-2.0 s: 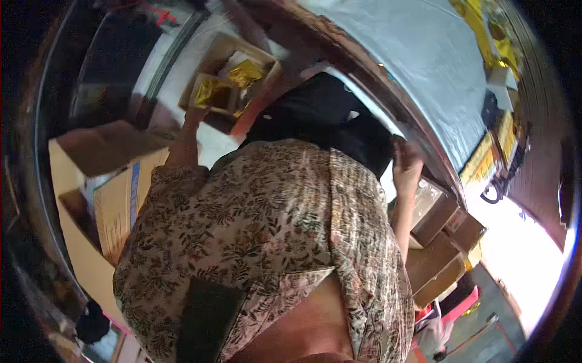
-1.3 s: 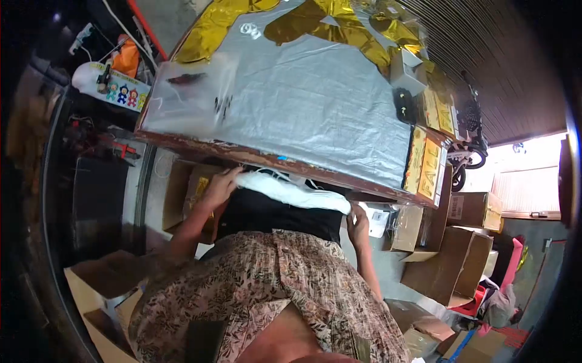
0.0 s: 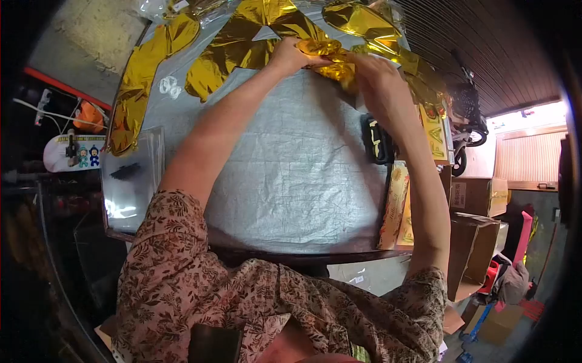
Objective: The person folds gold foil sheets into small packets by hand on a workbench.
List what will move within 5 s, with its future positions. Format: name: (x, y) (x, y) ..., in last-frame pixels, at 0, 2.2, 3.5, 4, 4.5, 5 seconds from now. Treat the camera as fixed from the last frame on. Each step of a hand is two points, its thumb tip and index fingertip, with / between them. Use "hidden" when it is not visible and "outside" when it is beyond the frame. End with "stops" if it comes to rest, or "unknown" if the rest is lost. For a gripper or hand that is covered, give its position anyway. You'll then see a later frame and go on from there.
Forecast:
gold foil letter A balloon: (268, 41) (141, 63) (258, 127) (247, 159) stops
gold foil letter L balloon: (141, 73) (141, 73) (141, 73) (158, 73) (155, 99) (157, 84)
right hand: (364, 72)/(351, 54) (280, 41)/(288, 32) (259, 171)/(253, 140) (209, 157)/(199, 131) (129, 116)/(122, 105) (135, 74)/(139, 86)

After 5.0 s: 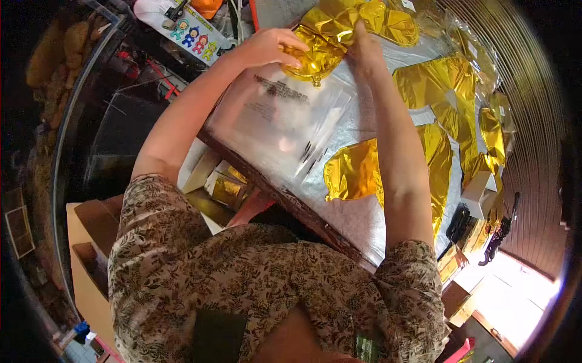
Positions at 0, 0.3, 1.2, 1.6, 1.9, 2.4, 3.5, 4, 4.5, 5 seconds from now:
gold foil letter L balloon: (329, 34) (326, 38) (368, 0) (495, 53) (518, 176) (414, 179) (390, 163) (386, 162) (393, 160) (446, 169)
left hand: (297, 62)/(303, 51) (303, 58)/(301, 53) (361, 26)/(366, 17) (357, 30)/(352, 24) (429, 103)/(433, 149) (376, 183)/(384, 154) (349, 162)/(332, 158) (348, 162)/(332, 160) (348, 157)/(336, 151) (494, 224)/(493, 219)
right hand: (358, 22)/(345, 31) (357, 22)/(338, 27) outside unknown

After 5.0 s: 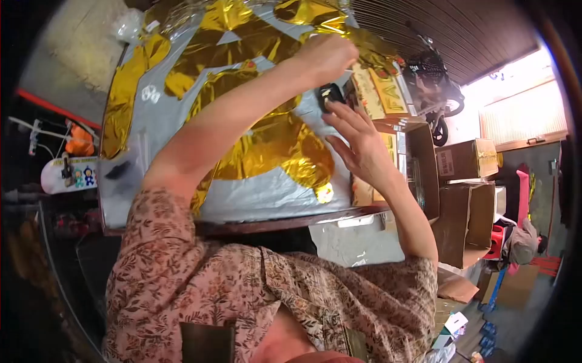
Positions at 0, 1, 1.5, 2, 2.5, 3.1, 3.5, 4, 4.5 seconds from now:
gold foil letter F balloon: (371, 50) (369, 52) (344, 72) (311, 102) (271, 141) (273, 140) (286, 130) stops
left hand: (349, 61)/(347, 60) (373, 32)/(367, 29) unknown
right hand: (333, 138)/(326, 116) (399, 80)/(397, 67) unknown

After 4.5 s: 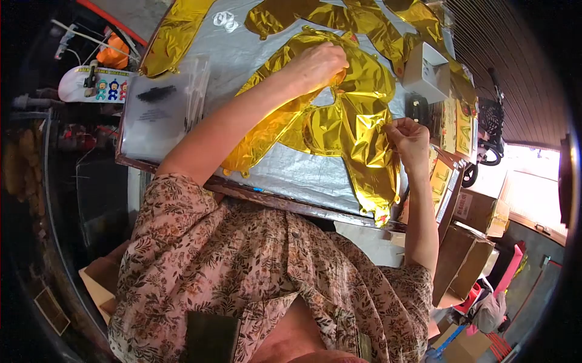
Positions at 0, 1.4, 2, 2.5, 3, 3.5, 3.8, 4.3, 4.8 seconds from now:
gold foil letter A balloon: (296, 132) (296, 124) (298, 120) (285, 122) (304, 124) (301, 118) (294, 118) (292, 123) (291, 122)
gold foil letter F balloon: (359, 118) (363, 139) (370, 143) (328, 120) hidden hidden hidden hidden hidden
left hand: (338, 69)/(342, 66) (348, 99)/(358, 62) (340, 98)/(364, 63) (332, 74)/(355, 56) (329, 71)/(355, 55) (333, 69)/(351, 54) (353, 48)/(360, 36) (365, 59)/(361, 41) (358, 69)/(359, 62)
right hand: (387, 124)/(388, 128) (383, 164)/(395, 169) (395, 173)/(389, 155) (322, 135)/(330, 105) (372, 109)/(374, 83) (363, 104)/(357, 78) stops

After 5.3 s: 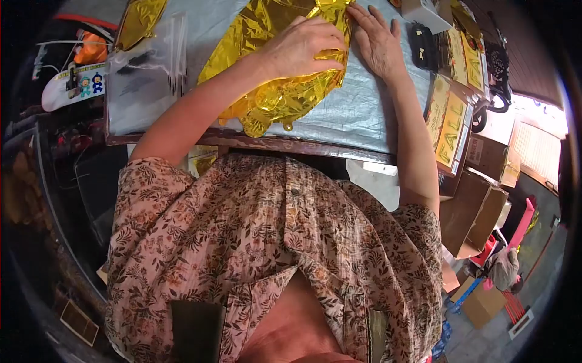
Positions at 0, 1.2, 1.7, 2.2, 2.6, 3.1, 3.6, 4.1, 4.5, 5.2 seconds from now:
gold foil letter A balloon: (286, 86) (292, 62) (287, 72) (290, 91) (295, 91) (287, 96) (290, 94) (288, 97) (289, 95) (281, 65)
left hand: (340, 67)/(341, 49) (332, 23)/(337, 10) (335, 24)/(338, 10) (341, 68)/(338, 48) (343, 77)/(346, 54) (342, 78)/(345, 53) (343, 74)/(347, 37) (343, 75)/(345, 37) (344, 75)/(340, 38) (275, 15)/(236, 1)
right hand: (354, 32)/(353, 6) outside (345, 32)/(349, 7) (348, 36)/(354, 7) (347, 34)/(352, 7) (346, 11)/outside (355, 12)/(356, 1) (362, 17)/(358, 6) (349, 15)/(344, 5) (304, 25)/(302, 9)

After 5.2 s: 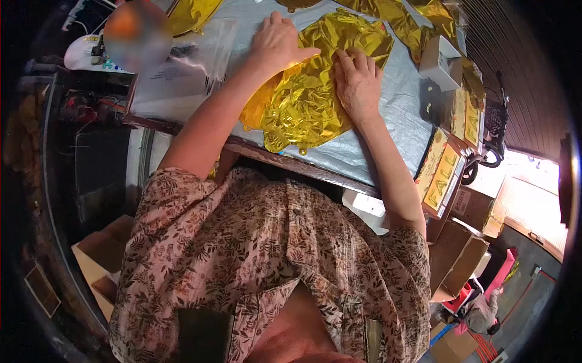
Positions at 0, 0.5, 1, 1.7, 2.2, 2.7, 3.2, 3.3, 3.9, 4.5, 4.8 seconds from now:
gold foil letter A balloon: (309, 95) (308, 91) (314, 91) (323, 99) (322, 95) (325, 95) (328, 92) stops
left hand: (315, 50)/(284, 27) (329, 45)/(306, 29) (322, 54)/(319, 30) (334, 57)/(321, 54) (330, 58)/(337, 42) (336, 69)/(338, 47) (336, 51)/(340, 40) (338, 43)/(344, 32) (337, 39)/(344, 29) (332, 56)/(347, 36) (325, 64)/(337, 49)
right hand: (338, 66)/(340, 51) (339, 66)/(341, 50) (339, 70)/(337, 51) (338, 70)/(338, 52) (339, 74)/(341, 58) (357, 63)/(355, 49) (347, 68)/(350, 58) (347, 69)/(350, 58) (351, 73)/(342, 59) stops

